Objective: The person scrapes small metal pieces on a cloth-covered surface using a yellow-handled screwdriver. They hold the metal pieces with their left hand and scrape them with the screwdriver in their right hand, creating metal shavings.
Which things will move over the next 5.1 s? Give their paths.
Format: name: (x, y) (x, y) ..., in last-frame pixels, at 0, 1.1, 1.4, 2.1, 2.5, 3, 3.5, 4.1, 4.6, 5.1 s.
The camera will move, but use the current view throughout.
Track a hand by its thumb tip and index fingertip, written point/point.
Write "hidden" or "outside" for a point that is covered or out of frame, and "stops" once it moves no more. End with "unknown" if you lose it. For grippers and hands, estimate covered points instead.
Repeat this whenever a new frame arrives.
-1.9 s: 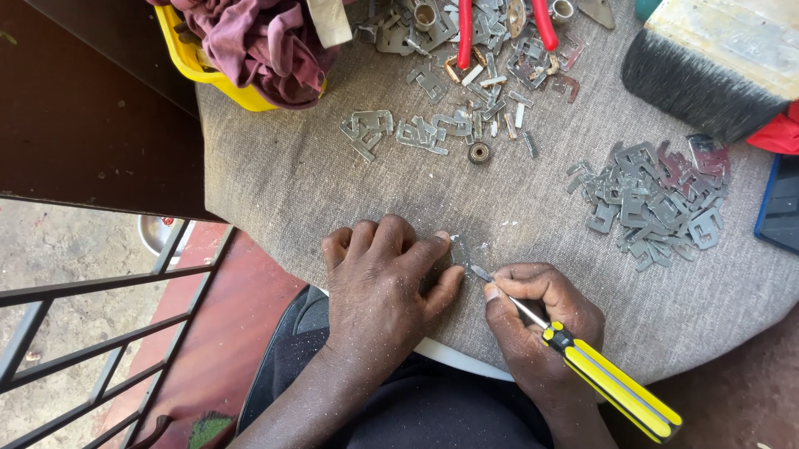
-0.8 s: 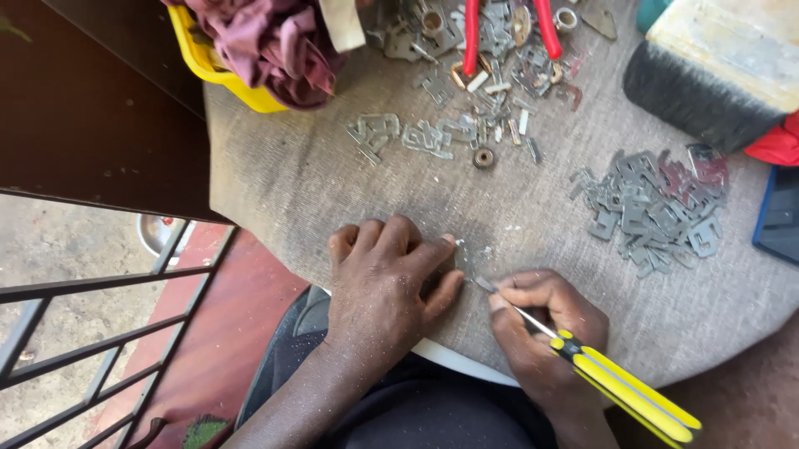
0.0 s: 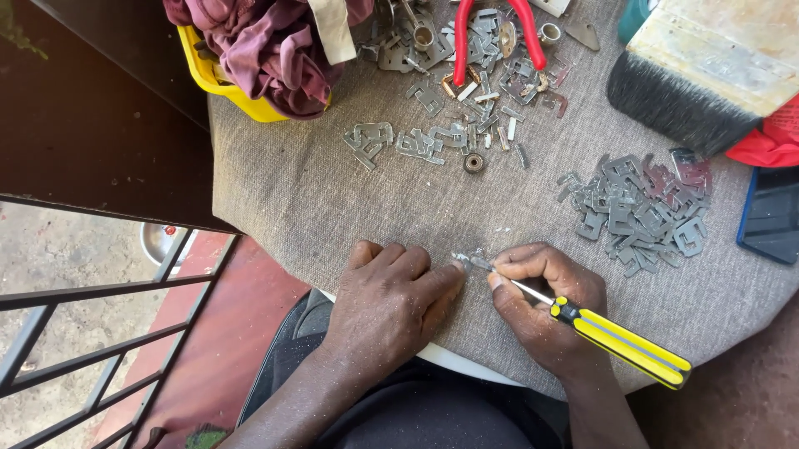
yellow-handled screwdriver: (587, 323) (575, 322) (573, 321) (570, 324) (569, 322) (566, 327) (571, 317) (567, 324) (582, 330) (578, 329)
left hand: (457, 282)/(451, 282) (456, 285)/(451, 293) (451, 281)/(440, 296) stops
right hand: (492, 278)/(500, 276) (484, 278)/(488, 276) (484, 277)/(490, 275) (478, 276)/(486, 277) (480, 278)/(487, 280) (479, 279)/(485, 279) (478, 277)/(481, 274) (477, 275)/(482, 274) (485, 282)/(496, 283) (483, 281)/(492, 283)

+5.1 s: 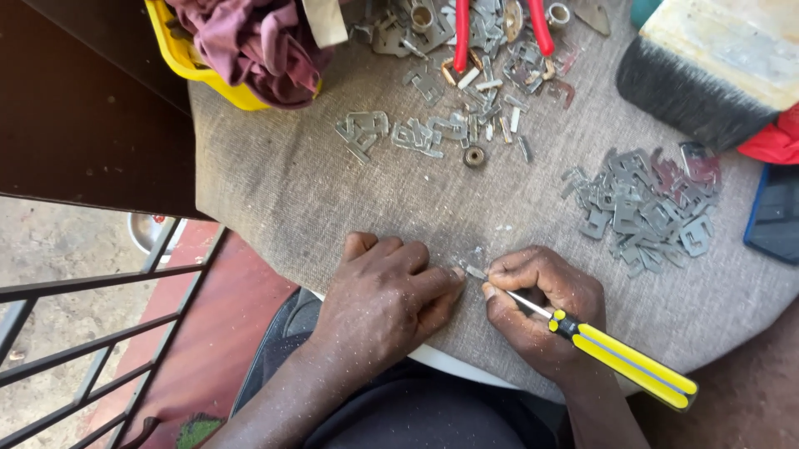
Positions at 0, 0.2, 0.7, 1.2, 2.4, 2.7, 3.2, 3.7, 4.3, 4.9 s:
yellow-handled screwdriver: (586, 339) (586, 336) (599, 340) (589, 344) (570, 351) (575, 354) (580, 348) (596, 350) (598, 326) (592, 331)
left hand: (455, 282)/(443, 298) (458, 284)/(451, 294) (461, 286)/(449, 297) (464, 292)/(447, 304) (466, 279)/(449, 291) (466, 279)/(451, 286) (465, 276)/(447, 288) (467, 280)/(452, 280) (465, 296)/(454, 269) (462, 295)/(454, 266)

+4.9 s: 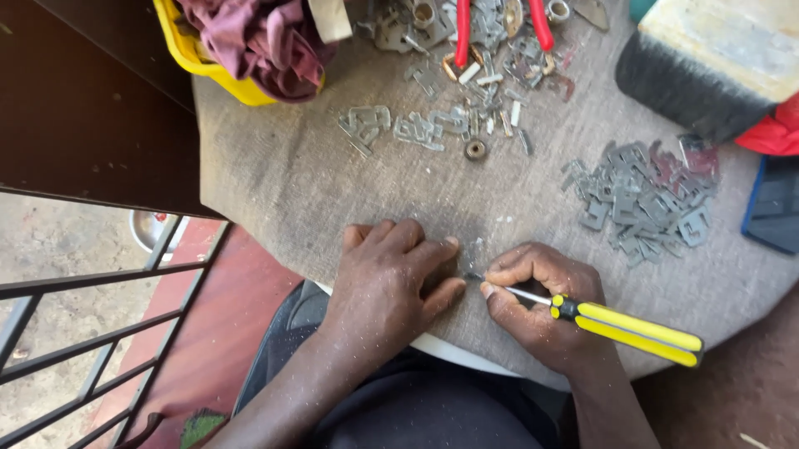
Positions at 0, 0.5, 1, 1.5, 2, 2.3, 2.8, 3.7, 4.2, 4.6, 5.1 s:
yellow-handled screwdriver: (588, 316) (612, 319) (590, 312) (582, 317) (592, 335) (588, 321) (576, 306) (632, 346) stops
small flat metal lock lever: (467, 263) (469, 261) (472, 261) (469, 264) (474, 262) (474, 260) (473, 260) (455, 268) (487, 249) stops
left hand: (460, 283)/(453, 254) (460, 283)/(448, 260) (461, 279)/(450, 265) (460, 280)/(451, 262) (463, 280)/(447, 261) (465, 279)/(448, 264) (462, 280)/(445, 265) (470, 271)/(452, 264) (486, 254)/(483, 240) (466, 267)/(462, 248) (461, 298)/(450, 287)
right hand: (486, 287)/(493, 284) (505, 288)/(512, 285) (487, 281)/(493, 278) (485, 281)/(489, 278) (495, 281)/(504, 278) (494, 270)/(501, 270) (488, 257)/(494, 252) (537, 279)/(547, 276) (544, 277)/(555, 274) (542, 276)/(548, 275) (538, 278)/(546, 279)

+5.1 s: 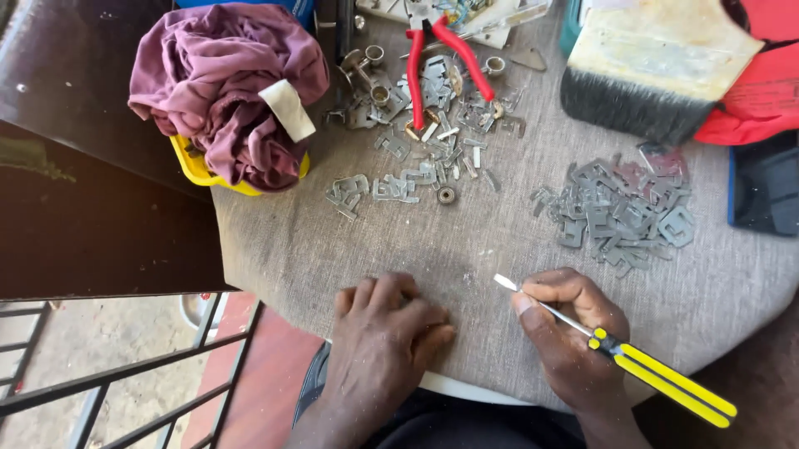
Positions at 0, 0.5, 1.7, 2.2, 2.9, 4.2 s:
yellow-handled screwdriver: (618, 352) (616, 350) (613, 344) (595, 359) (562, 363) (570, 362)
small flat metal lock lever: (462, 283) (460, 283) (448, 283) (439, 289) (444, 288) (447, 285)
left hand: (451, 331)/(441, 323) (465, 285)/(445, 279) (398, 300)/(424, 254) (424, 296)/(423, 294) (435, 292)/(431, 298) (430, 289)/(427, 302)
right hand: (520, 302)/(527, 302) (520, 299)/(526, 294) (518, 301)/(525, 292) (497, 319)/(501, 317) (478, 311)/(486, 312) (482, 311)/(487, 310)

